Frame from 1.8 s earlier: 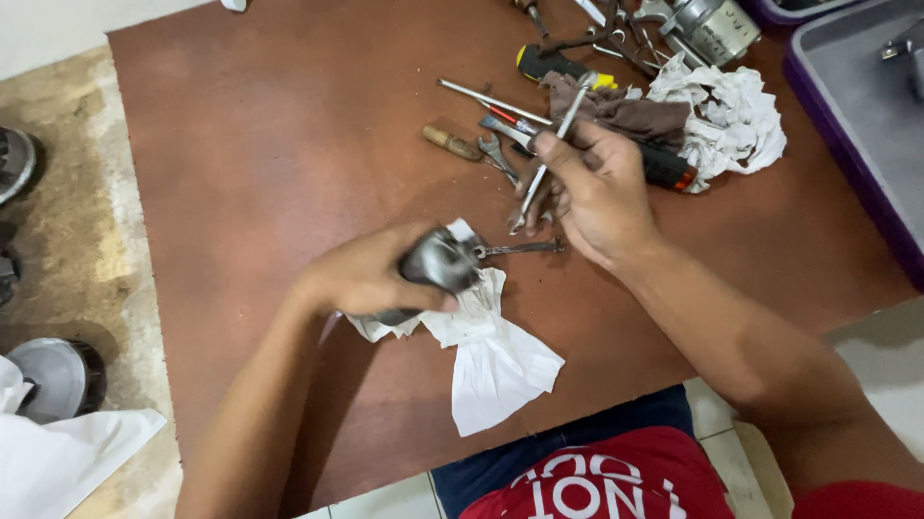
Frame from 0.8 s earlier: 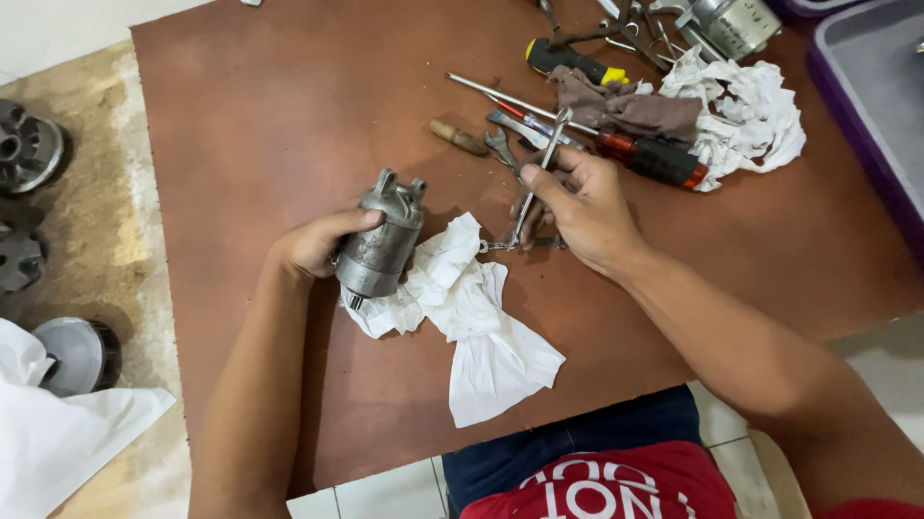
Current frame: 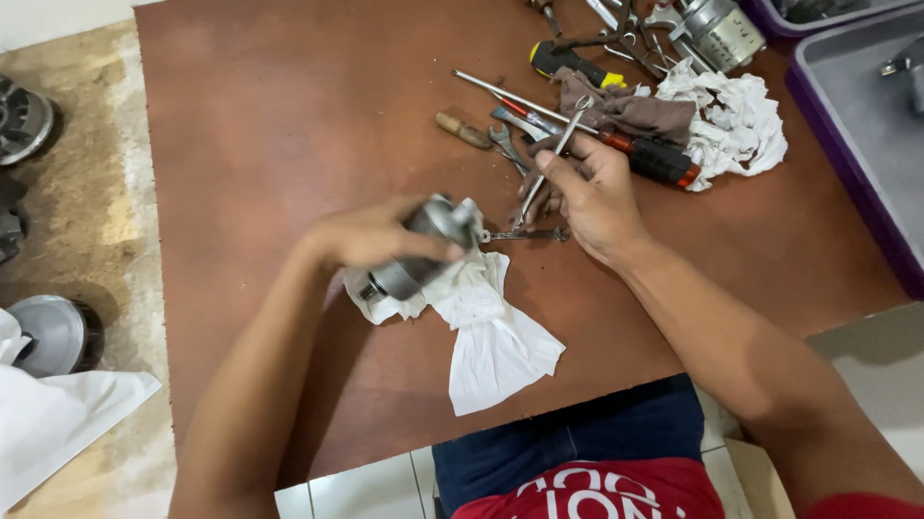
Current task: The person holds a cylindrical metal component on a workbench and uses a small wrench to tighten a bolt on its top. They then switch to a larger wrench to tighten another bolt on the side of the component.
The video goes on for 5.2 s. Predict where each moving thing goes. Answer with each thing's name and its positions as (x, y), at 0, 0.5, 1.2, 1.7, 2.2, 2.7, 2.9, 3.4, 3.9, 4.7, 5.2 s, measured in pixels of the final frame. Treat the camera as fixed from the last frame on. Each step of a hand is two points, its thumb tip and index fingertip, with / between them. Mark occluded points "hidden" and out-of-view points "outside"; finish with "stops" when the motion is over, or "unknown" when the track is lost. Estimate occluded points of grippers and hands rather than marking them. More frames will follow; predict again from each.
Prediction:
cylindrical metal starter motor: (419, 251) (469, 263) (469, 270) stops
larger silver combination wrench: (552, 163) (546, 188) (502, 271) (515, 201) (537, 192) (508, 203) (491, 197) (518, 245) (514, 188) (531, 218) (498, 188)
left hand: (457, 259)/(455, 232) (484, 306)/(457, 251) (483, 308)/(460, 257) (477, 307)/(458, 254) stops
right hand: (541, 156)/(536, 148) (521, 202)/(517, 181) (505, 262)/(479, 249) (501, 215)/(502, 202) (514, 206)/(510, 203) (486, 220)/(500, 195) (485, 191)/(492, 201) (502, 256)/(500, 240) (504, 186)/(503, 188) (513, 231)/(510, 217) (493, 181)/(491, 192)

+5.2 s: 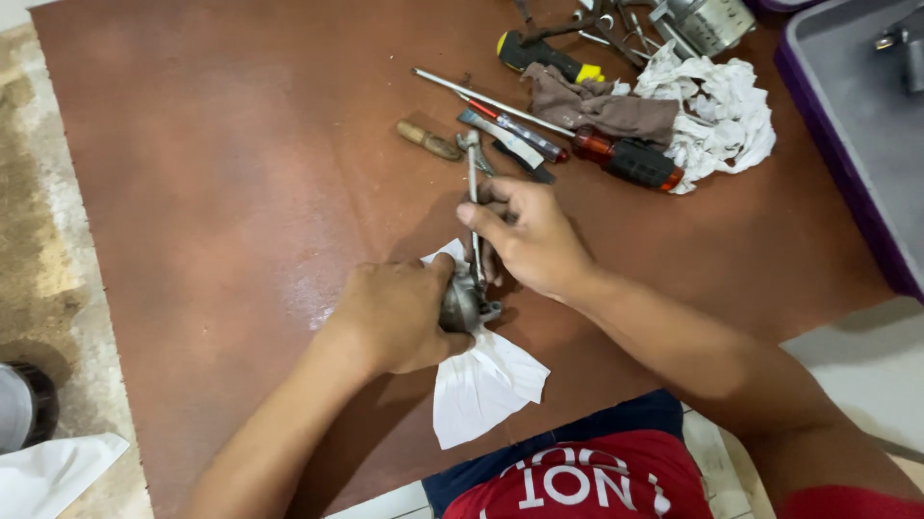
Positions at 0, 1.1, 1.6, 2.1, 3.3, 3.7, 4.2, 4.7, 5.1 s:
cylindrical metal starter motor: (455, 303) (446, 295) (439, 296) (443, 291) (443, 283) (401, 272) (386, 267) stops
larger silver combination wrench: (474, 213) (584, 266) (497, 367) (497, 355) (542, 226) (537, 247) (524, 243) stops
left hand: (460, 340)/(434, 282) (448, 338)/(430, 273) (453, 334)/(426, 270) (457, 330)/(424, 273) (455, 328)/(426, 263) (425, 305)/(416, 250) (415, 284)/(413, 240) (407, 279)/(413, 240) (404, 281)/(412, 244)
right hand: (468, 207)/(467, 216) (483, 192)/(475, 203) (469, 306)/(456, 283) (476, 247)/(441, 246) (445, 132)/(452, 201) (508, 221)/(516, 185) (524, 216)/(518, 193) (523, 258)/(529, 249) (525, 240)/(503, 231)

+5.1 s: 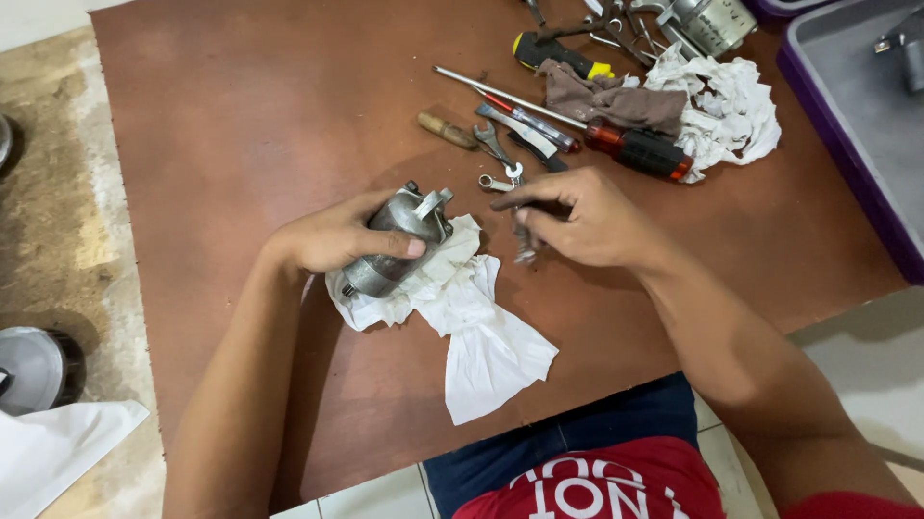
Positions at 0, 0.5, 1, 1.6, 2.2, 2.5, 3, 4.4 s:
cylindrical metal starter motor: (394, 241) (394, 241) (393, 242) (368, 234) (369, 237) (369, 236) (375, 238) (406, 265)
small open-ended wrench: (520, 213) (493, 220) (491, 206) (432, 202) (423, 202) (424, 206) (423, 212) (463, 226)
left hand: (412, 258)/(421, 228) (411, 255)/(420, 226) (412, 252)/(423, 222) (375, 225)/(388, 203) (375, 228)/(392, 206) (373, 228)/(390, 207) (387, 234)/(397, 212) (439, 302)/(427, 262)
right hand: (526, 219)/(505, 211) (491, 226)/(488, 223) (497, 217)/(490, 203) (441, 206)/(434, 190) (432, 207)/(427, 192) (432, 207)/(427, 197) (437, 223)/(428, 205) (446, 276)/(431, 207)

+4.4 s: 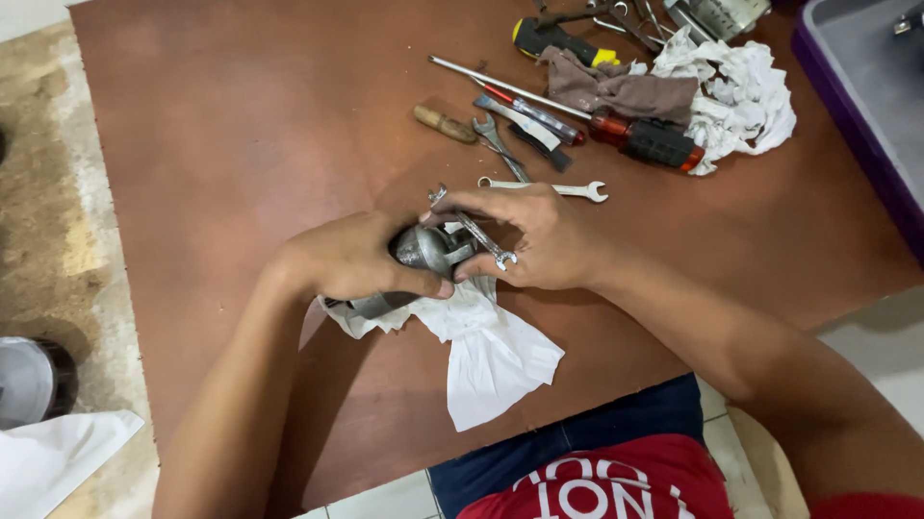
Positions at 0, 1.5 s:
small open-ended wrench: (474, 229) (499, 217)
left hand: (445, 303)/(432, 261) (436, 205)/(410, 271)
right hand: (452, 277)/(437, 205) (464, 278)/(464, 202)

